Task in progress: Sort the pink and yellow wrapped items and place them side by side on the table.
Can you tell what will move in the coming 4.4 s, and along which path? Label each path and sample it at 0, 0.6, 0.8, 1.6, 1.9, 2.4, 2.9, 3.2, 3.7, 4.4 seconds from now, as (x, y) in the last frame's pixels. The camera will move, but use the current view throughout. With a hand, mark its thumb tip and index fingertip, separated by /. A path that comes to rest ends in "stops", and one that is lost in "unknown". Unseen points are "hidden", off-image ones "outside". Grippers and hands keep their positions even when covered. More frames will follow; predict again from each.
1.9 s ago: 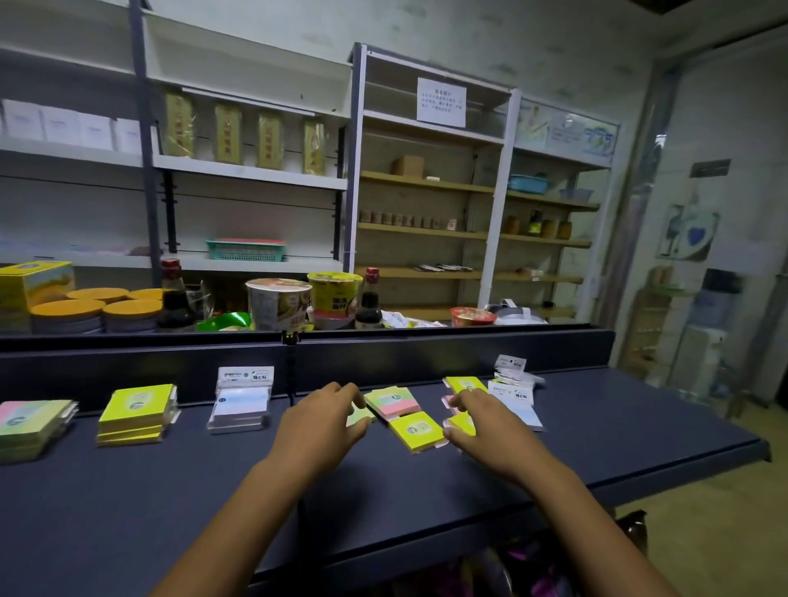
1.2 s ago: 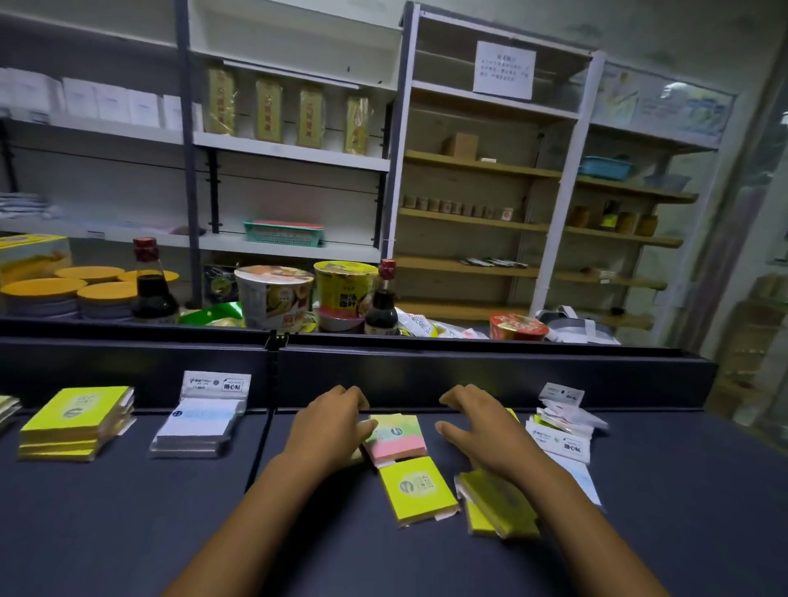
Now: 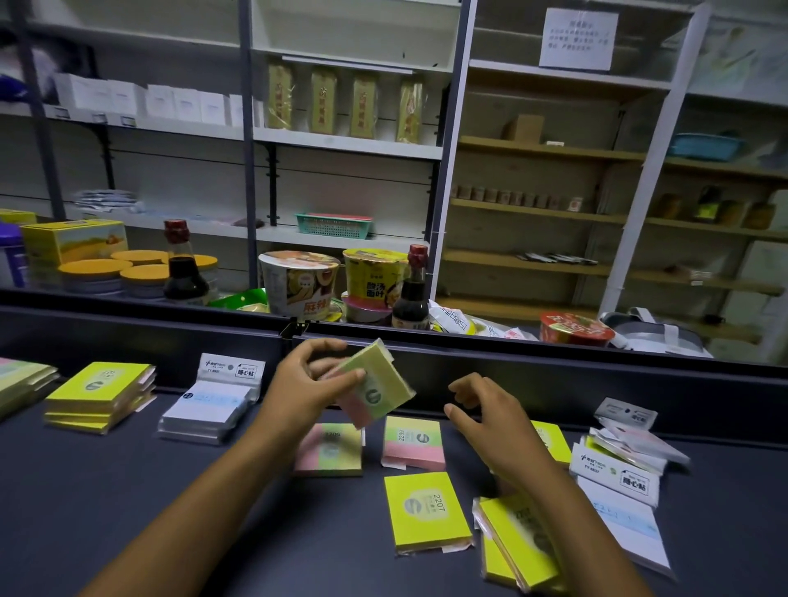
pink and yellow sticky note pack: (368, 384) (352, 395) (354, 395) (305, 379) (196, 432) outside outside outside outside outside
pink and yellow sticky note pack: (414, 442) (411, 440) (415, 434) (418, 387) (352, 423) (140, 461) (33, 403) (25, 360) (58, 282) (89, 297)
left hand: (363, 378)/(347, 352) (349, 375)/(346, 353) (336, 400)/(341, 365) (287, 385)/(264, 354) (169, 438)/(163, 410) outside outside outside outside outside
right hand: (446, 401)/(449, 387) (419, 449)/(427, 399) (417, 451)/(426, 393) (438, 410)/(446, 396) (366, 463)/(388, 432) (107, 528)/(87, 488) outside outside outside (15, 313)/(8, 280)

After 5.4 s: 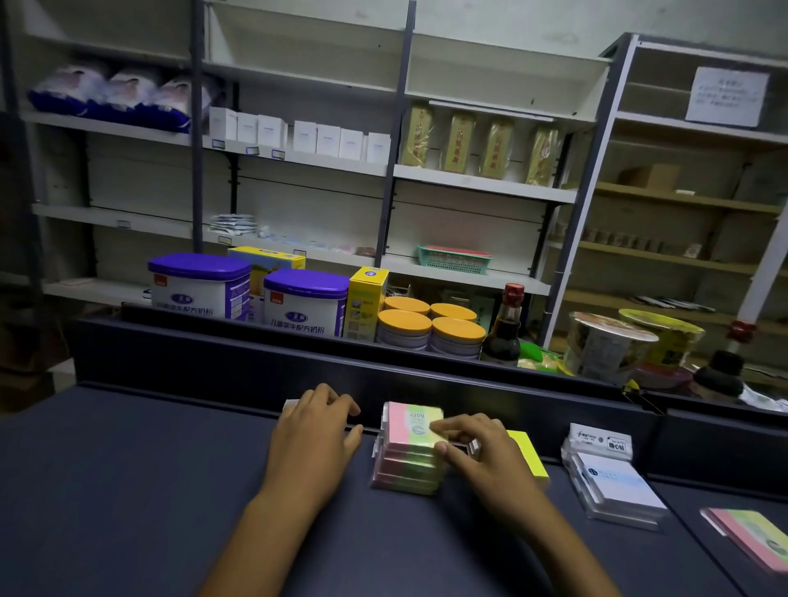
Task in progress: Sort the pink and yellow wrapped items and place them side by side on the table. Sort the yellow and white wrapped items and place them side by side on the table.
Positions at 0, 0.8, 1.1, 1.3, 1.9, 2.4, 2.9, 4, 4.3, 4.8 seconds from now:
pink and yellow sticky note pack: (414, 426) (395, 415) stops
left hand: (363, 414)/(361, 397) (486, 450)/(478, 427) (689, 542)/(665, 505) outside outside outside outside outside outside outside
right hand: (436, 441)/(429, 426) (582, 511)/(583, 474) outside outside outside outside outside outside outside outside

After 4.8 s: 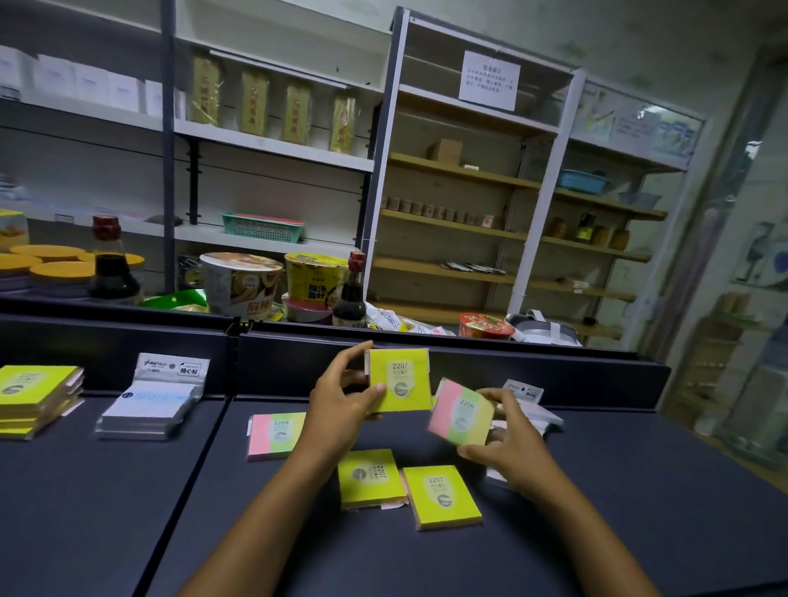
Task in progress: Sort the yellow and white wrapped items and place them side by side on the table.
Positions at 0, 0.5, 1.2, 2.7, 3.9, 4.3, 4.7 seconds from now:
yellow sticky note pack: (399, 379) (362, 406) (138, 449) outside outside (52, 379) (51, 382)
pink and yellow sticky note pack: (461, 414) (461, 433) (304, 454) outside outside stops
left hand: (382, 385)/(373, 344) (333, 408)/(329, 390) (66, 486)/(67, 439) outside outside outside outside
right hand: (460, 456)/(473, 401) (451, 474)/(486, 406) (295, 515)/(333, 421) outside (28, 386)/(73, 350) (41, 381)/(78, 352) (40, 388)/(79, 359)

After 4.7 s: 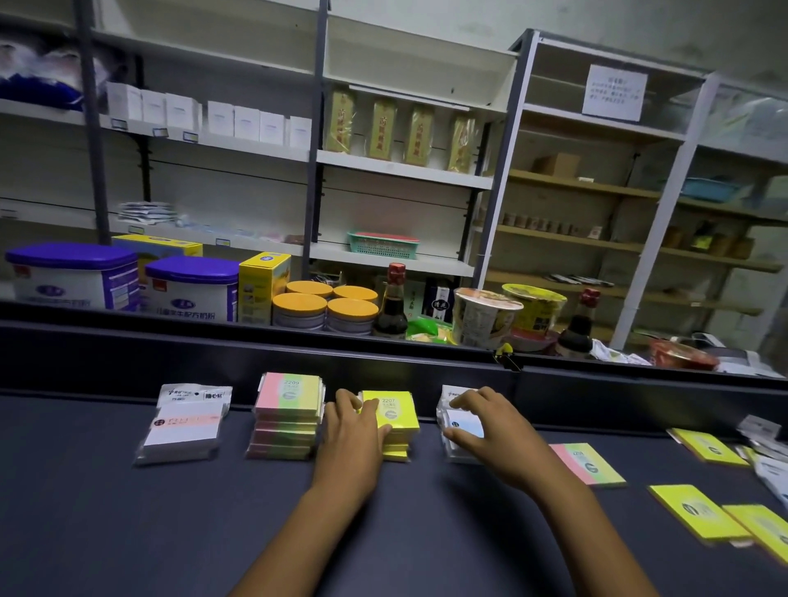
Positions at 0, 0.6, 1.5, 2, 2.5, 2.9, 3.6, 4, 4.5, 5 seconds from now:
white note pack with blue band: (774, 474) (774, 474) (774, 474) (774, 474) outside outside (784, 418) (776, 411) (773, 405) (729, 430)
white note pack with pink band: (765, 436) (765, 436) (765, 436) (765, 436) (765, 436) (765, 436) (764, 442) (751, 441) outside outside
left hand: (388, 415)/(376, 395) (545, 453)/(533, 427) outside outside outside outside outside outside outside/(783, 383) (758, 474)/(735, 401)
right hand: (444, 423)/(448, 397) (613, 489)/(611, 449) outside outside outside outside outside outside outside outside

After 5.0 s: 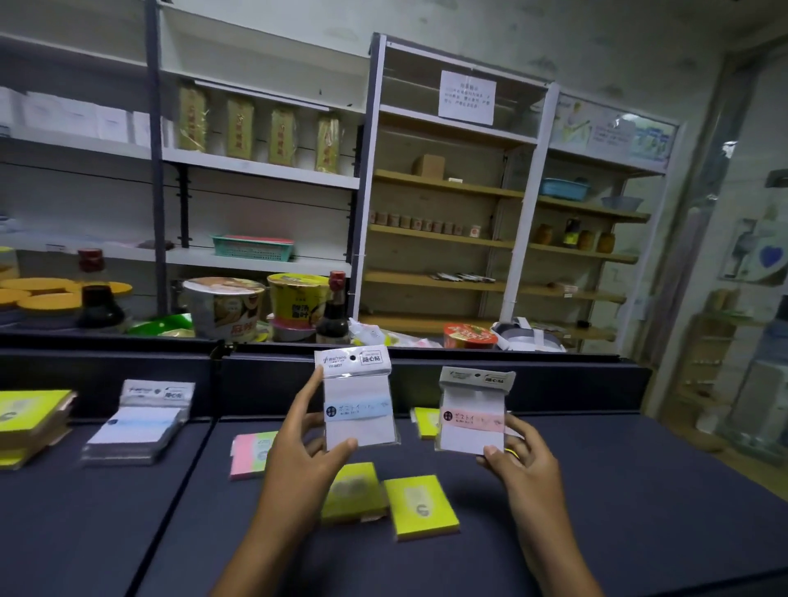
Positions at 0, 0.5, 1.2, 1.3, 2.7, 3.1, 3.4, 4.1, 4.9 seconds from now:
white note pack with blue band: (357, 399) (159, 429) (65, 418) (88, 404) (139, 410) stops
white note pack with pink band: (473, 412) (346, 423) (204, 398) (203, 384) (144, 401) outside outside outside outside
left hand: (354, 442)/(327, 366) (141, 489)/(96, 402) (35, 476)/(31, 411) (58, 451)/(59, 392) outside outside outside outside outside
right hand: (489, 452)/(495, 418) (355, 468)/(377, 417) (212, 446)/(235, 386) (209, 428)/(229, 375) (152, 448)/(144, 399) outside outside outside outside

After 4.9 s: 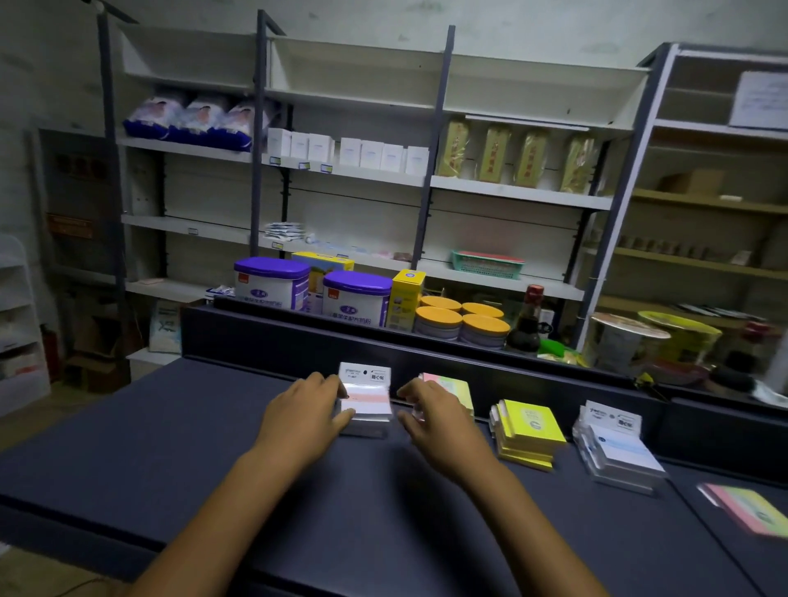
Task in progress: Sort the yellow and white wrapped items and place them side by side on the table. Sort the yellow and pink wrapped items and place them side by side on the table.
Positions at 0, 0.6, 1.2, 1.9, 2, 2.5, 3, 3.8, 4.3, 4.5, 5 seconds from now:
yellow sticky note pack: outside outside outside outside outside outside outside outside outside outside (618, 492)
left hand: (355, 402)/(346, 385) (662, 514)/(631, 480) outside outside outside outside outside outside outside outside (620, 519)/(614, 498)
right hand: (400, 405)/(400, 389) (767, 576)/(768, 521) outside outside outside outside outside outside outside outside outside

